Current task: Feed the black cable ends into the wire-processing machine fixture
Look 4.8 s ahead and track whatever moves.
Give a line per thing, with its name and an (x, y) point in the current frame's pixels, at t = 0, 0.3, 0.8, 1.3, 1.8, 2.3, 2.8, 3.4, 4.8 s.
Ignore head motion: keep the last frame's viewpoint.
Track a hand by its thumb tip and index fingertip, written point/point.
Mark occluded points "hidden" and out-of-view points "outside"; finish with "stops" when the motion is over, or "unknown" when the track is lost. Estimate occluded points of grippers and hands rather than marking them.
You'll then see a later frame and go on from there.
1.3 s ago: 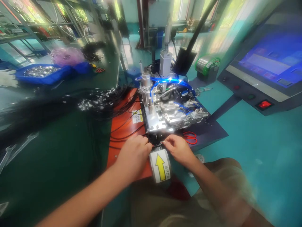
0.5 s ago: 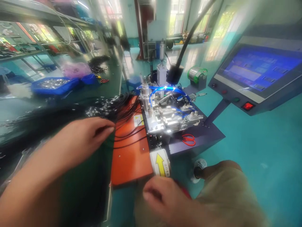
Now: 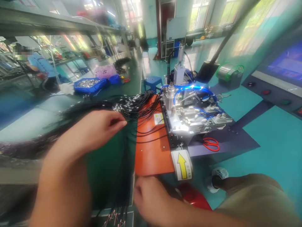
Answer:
black cable: hidden hidden (123, 165) (176, 154) (187, 149) (184, 147) stops
left hand: (126, 123)/(123, 126) (120, 121)/(114, 126) (117, 122)/(113, 125) (169, 151)/(173, 150) (184, 150)/(186, 150) (182, 148)/(184, 148) (181, 149)/(185, 147) (181, 149)/(184, 149) (182, 151)/(183, 150)
right hand: (137, 192)/(138, 197) (132, 171)/(131, 165) (128, 159)/(129, 160) (182, 162)/(179, 155) (192, 157)/(190, 152) (189, 151)/(187, 149) (194, 152)/(192, 147) (193, 152)/(190, 147) (194, 155)/(190, 147)

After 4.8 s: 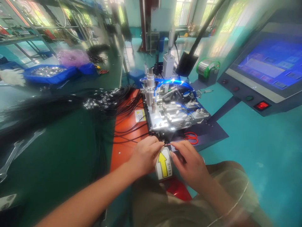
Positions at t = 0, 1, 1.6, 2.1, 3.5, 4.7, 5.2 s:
right hand: (174, 154)/(170, 145) (169, 148)/(168, 145) (169, 145)/(167, 146) (167, 146)/(166, 146) (170, 144)/(168, 144) (167, 146)/(167, 147) (165, 141)/(166, 144)

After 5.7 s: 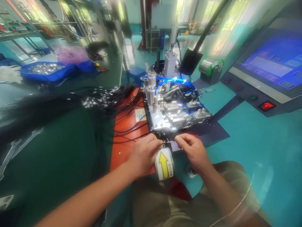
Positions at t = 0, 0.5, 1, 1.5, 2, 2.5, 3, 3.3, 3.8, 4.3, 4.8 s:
right hand: (176, 137)/(176, 143) (171, 140)/(172, 146) (167, 140)/(169, 144) (167, 139)/(167, 142) (171, 136)/(173, 144) (167, 140)/(168, 143) (166, 140)/(167, 143) (167, 141)/(167, 143) (171, 139)/(170, 142) (170, 137)/(174, 144) (171, 137)/(172, 143)

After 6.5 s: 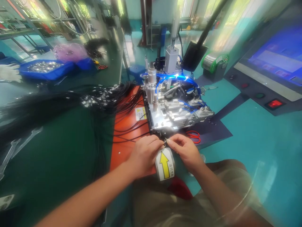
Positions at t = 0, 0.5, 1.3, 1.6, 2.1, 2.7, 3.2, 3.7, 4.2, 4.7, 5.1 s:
left hand: (161, 147)/(164, 148) (160, 146)/(163, 147) (156, 144)/(164, 142) stops
right hand: (167, 141)/(169, 144) (173, 135)/(174, 142) (169, 137)/(170, 144) (168, 136)/(169, 143) (168, 137)/(169, 143) (168, 137)/(169, 144) (168, 137)/(169, 144) (169, 143)/(166, 148) (167, 141)/(166, 147) (169, 140)/(169, 147) (169, 140)/(170, 145)

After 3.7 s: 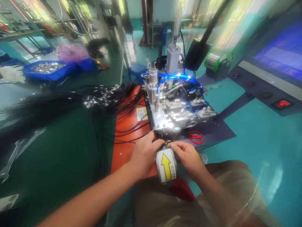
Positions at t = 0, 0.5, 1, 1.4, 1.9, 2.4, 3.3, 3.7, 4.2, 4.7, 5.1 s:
black cable: (165, 143) (164, 143) (164, 142) (165, 142) (164, 142) (163, 142) (164, 142) (165, 142) (160, 145) (134, 142) (134, 142)
left hand: (159, 144)/(163, 143) (158, 143)/(162, 144) (157, 144)/(163, 144) (158, 144)/(163, 144) (157, 145)/(163, 144) (159, 145)/(163, 144) (159, 145)/(163, 144) (159, 146)/(163, 145) (152, 146)/(154, 150) (146, 150)/(146, 154) (88, 116)/(89, 120)
right hand: (170, 144)/(168, 149) (168, 143)/(168, 148) (170, 141)/(170, 148) (171, 141)/(171, 146) (172, 137)/(170, 142) (170, 139)/(167, 140) (170, 139)/(169, 142) (169, 139)/(169, 143) (175, 139)/(175, 145) (169, 183)/(170, 189) (125, 194)/(125, 195)

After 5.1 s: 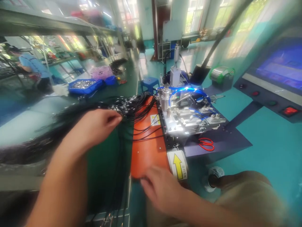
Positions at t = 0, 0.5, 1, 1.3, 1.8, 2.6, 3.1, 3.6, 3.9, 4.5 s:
black cable: hidden hidden (130, 146) (141, 148) (180, 150) (180, 147) stops
left hand: (122, 118)/(120, 121) (122, 120)/(118, 126) (126, 121)/(121, 125) (133, 128)/(132, 130) (177, 152)/(180, 154) (178, 150)/(180, 150) stops
right hand: (144, 181)/(144, 183) (120, 160)/(120, 152) (131, 147)/(130, 142) (144, 158)/(143, 151) (184, 155)/(183, 147) (192, 154)/(190, 147) (193, 154)/(188, 146) (192, 159)/(187, 146) (191, 160)/(186, 148) (194, 145)/(189, 146)

